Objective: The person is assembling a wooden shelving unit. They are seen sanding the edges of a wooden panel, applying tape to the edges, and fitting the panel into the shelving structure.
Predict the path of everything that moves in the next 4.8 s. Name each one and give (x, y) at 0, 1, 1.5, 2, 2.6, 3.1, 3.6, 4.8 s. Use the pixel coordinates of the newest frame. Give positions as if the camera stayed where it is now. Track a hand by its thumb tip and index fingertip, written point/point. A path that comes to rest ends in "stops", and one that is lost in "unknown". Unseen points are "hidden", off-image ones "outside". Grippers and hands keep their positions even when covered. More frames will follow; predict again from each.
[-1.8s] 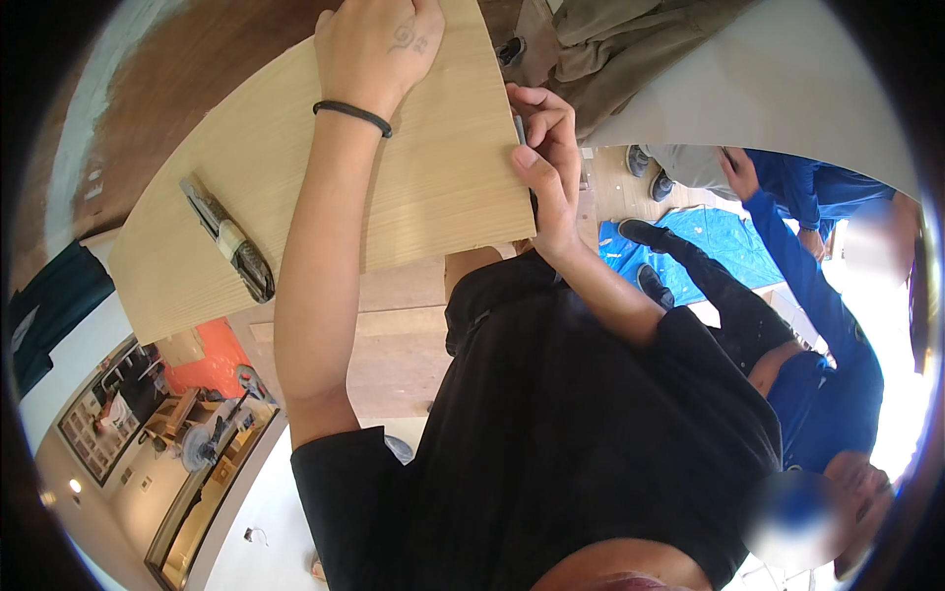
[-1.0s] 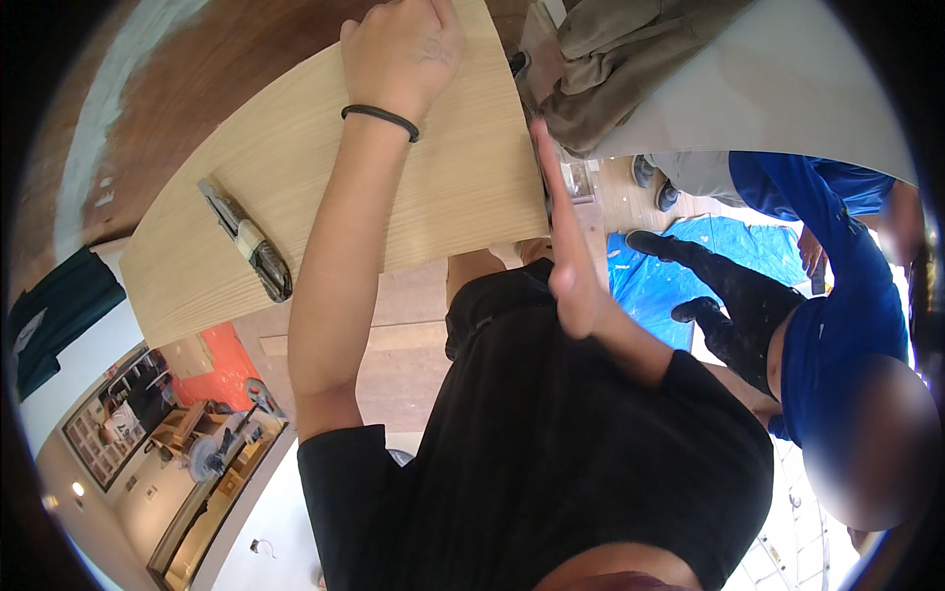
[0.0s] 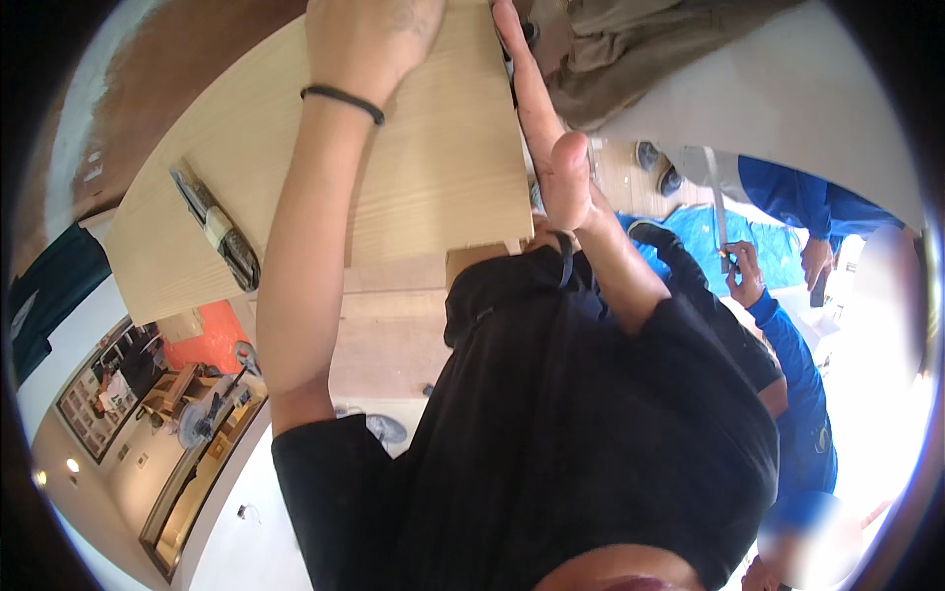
dark gray sandpaper piece: (511, 77) (525, 112) (532, 197) (519, 162) (572, 168) (521, 107) hidden (510, 138)
right hand: (584, 193)/(516, 39) (567, 177)/(523, 36) (549, 344)/(538, 134) (542, 356)/(544, 130) (590, 165)/(572, 63) (570, 319)/(540, 90) unknown

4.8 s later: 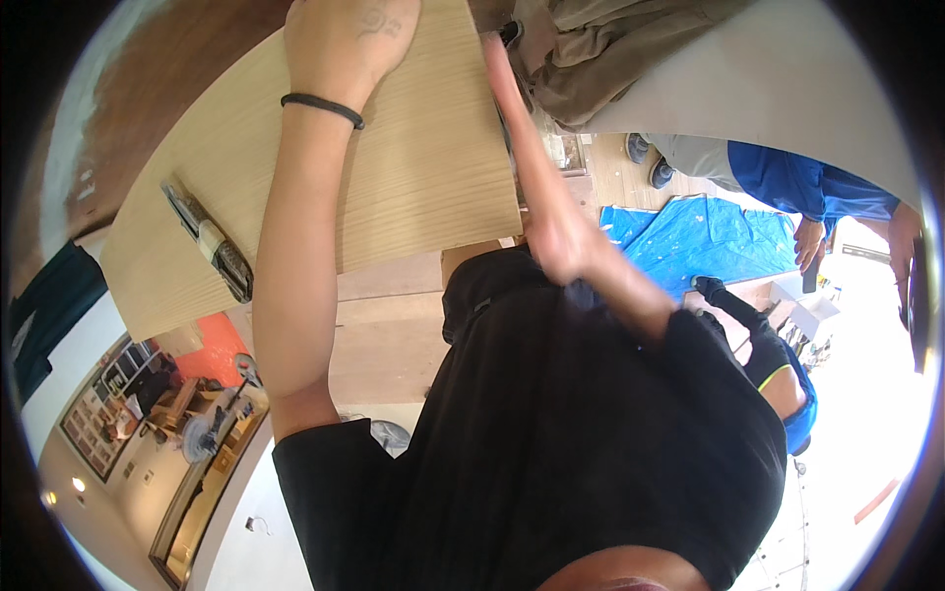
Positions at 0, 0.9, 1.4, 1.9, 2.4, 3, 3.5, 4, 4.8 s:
dark gray sandpaper piece: (503, 130) (510, 122) (533, 213) (521, 147) (527, 172) (533, 203) hidden hidden (496, 115)
right hand: (540, 221)/(498, 50) (541, 264)/(513, 82) (546, 341)/(532, 131) (555, 322)/(534, 92) unknown

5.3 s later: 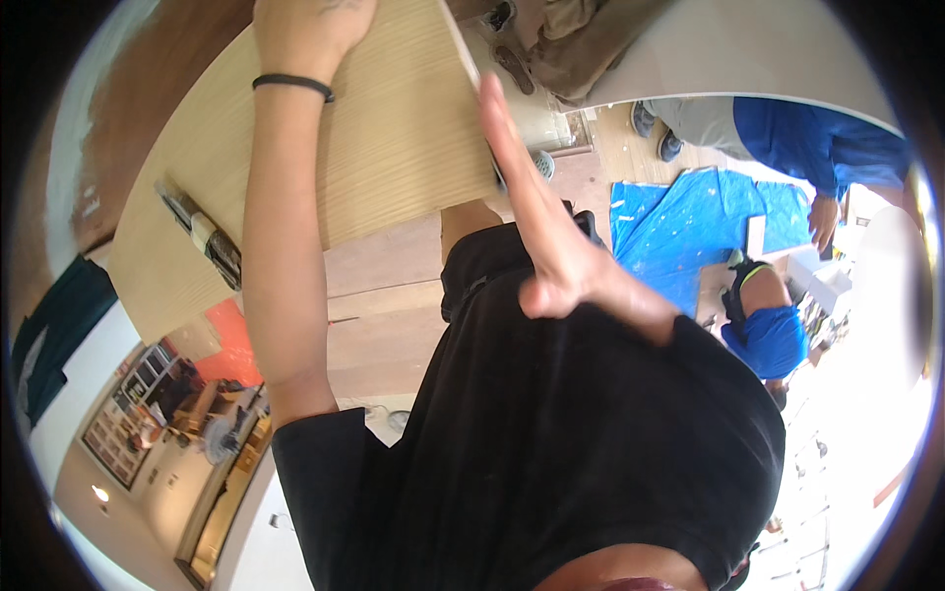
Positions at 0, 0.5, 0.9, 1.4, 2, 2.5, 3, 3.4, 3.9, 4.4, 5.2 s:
dark gray sandpaper piece: (498, 168) (480, 108) (505, 145) (499, 141) (557, 191) (478, 63) (460, 67) (500, 177) (469, 119) (496, 169) (510, 189)
right hand: (520, 300)/(487, 82) (558, 291)/(502, 74) (555, 288)/(510, 69) (558, 286)/(502, 46) (551, 158)/(544, 69) (556, 182)/(476, 5) (504, 244)/(458, 35) (506, 329)/(457, 110) (476, 303)/(428, 67) (489, 341)/(454, 102) (512, 324)/(455, 106)

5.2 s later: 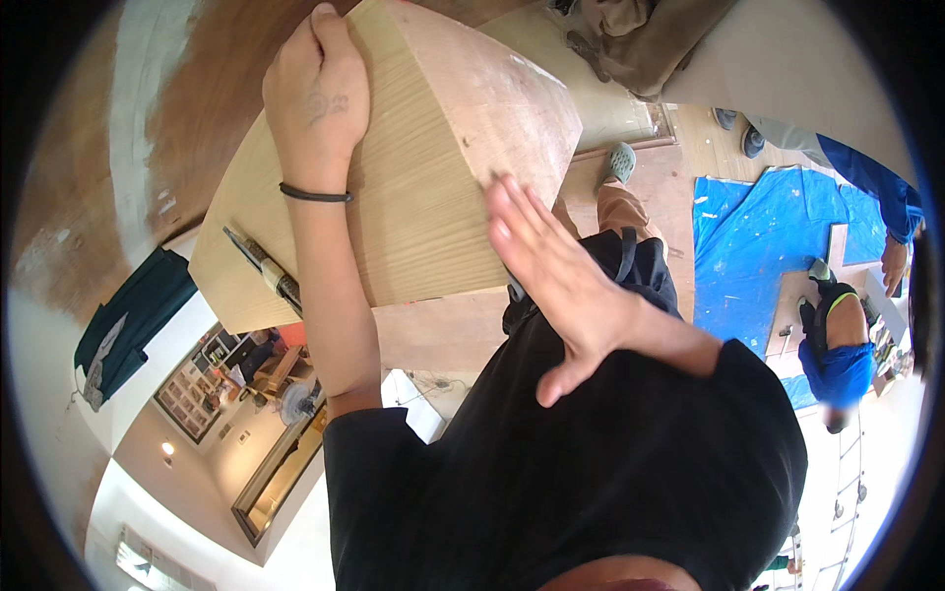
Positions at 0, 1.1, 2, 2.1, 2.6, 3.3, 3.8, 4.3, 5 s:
dark gray sandpaper piece: (514, 285) (261, 177) (254, 189) stops
utility knife with taped handle: (272, 273) (269, 268) outside outside outside outside outside outside outside
left hand: (319, 7)/(324, 35) (354, 248)/(301, 253) (432, 143)/(311, 126) (362, 64)/(288, 42) (360, 23)/(351, 41) (354, 12)/(345, 37) stops
right hand: (521, 389)/(470, 186) (285, 160)/(258, 146) outside outside outside outside outside stops

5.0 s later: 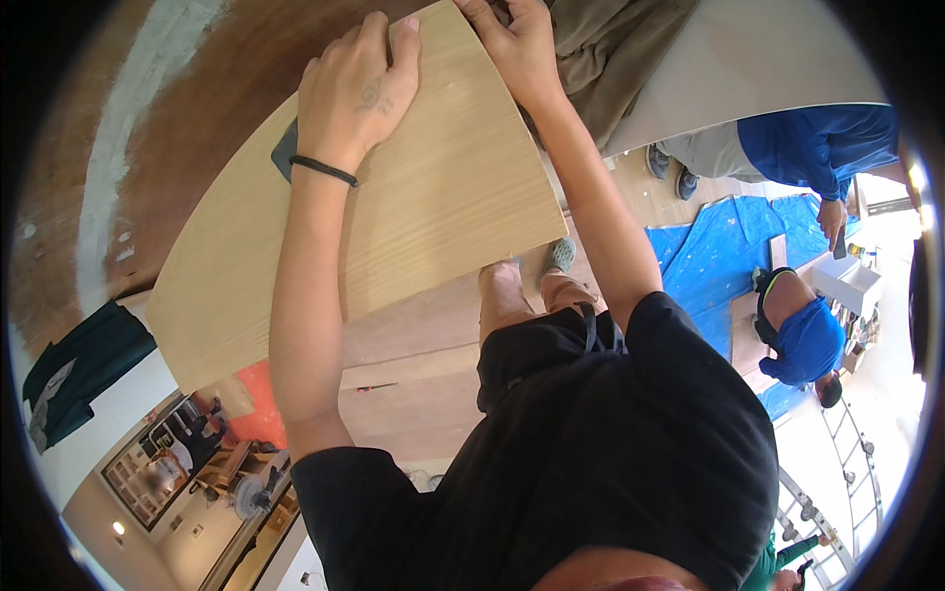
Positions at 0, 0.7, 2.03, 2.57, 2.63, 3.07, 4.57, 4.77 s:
utility knife with taped handle: (499, 12) (511, 37) hidden hidden hidden (618, 309) hidden outside
left hand: (412, 23)/(378, 53) (405, 18)/(376, 45) (397, 15)/(370, 39) (382, 10)/(355, 32) (388, 6)/(362, 27) (415, 5)/(398, 11) outside outside
right hand: outside (473, 20)/(476, 14) (544, 180)/(548, 174) (558, 180)/(562, 176) (568, 185)/(573, 183) (623, 248)/(614, 257) outside outside

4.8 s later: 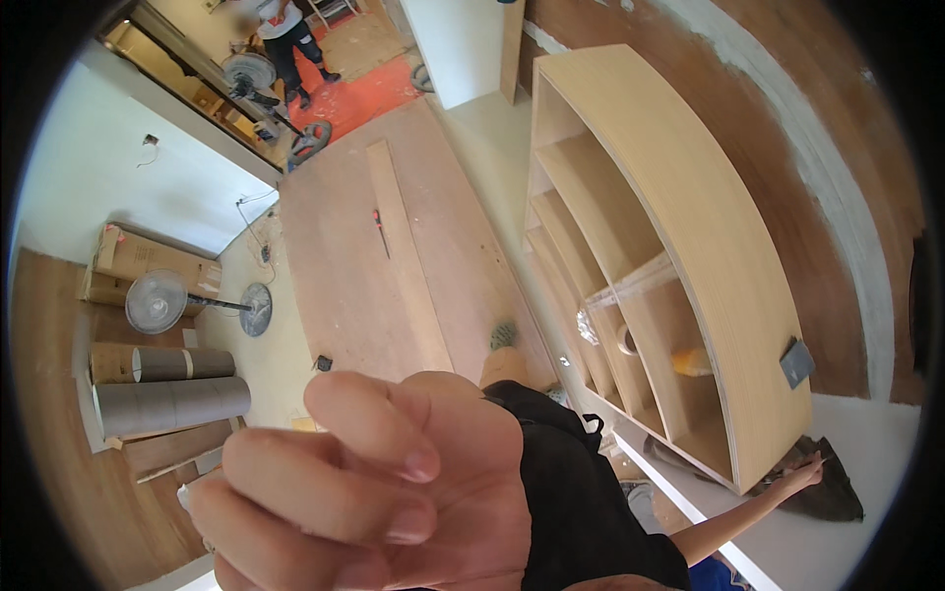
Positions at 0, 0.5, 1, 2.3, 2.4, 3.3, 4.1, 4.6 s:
utility knife with taped handle: (797, 471) (786, 343) (685, 132) (667, 100) (662, 96) (625, 299) (458, 203) (545, 89)
left hand: outside (407, 85)/(382, 77) (568, 48)/(573, 55) (639, 94)/(648, 95) (635, 93)/(646, 97) (633, 88)/(644, 99) (593, 121)/(611, 128) (555, 130)/(556, 140)
right hand: (818, 451)/(810, 456) (862, 294)/(871, 295) (689, 138)/(686, 127) (646, 93)/(664, 104) (644, 95)/(664, 104) (668, 286)/(646, 305) (495, 204)/(481, 237) (576, 80)/(592, 105)

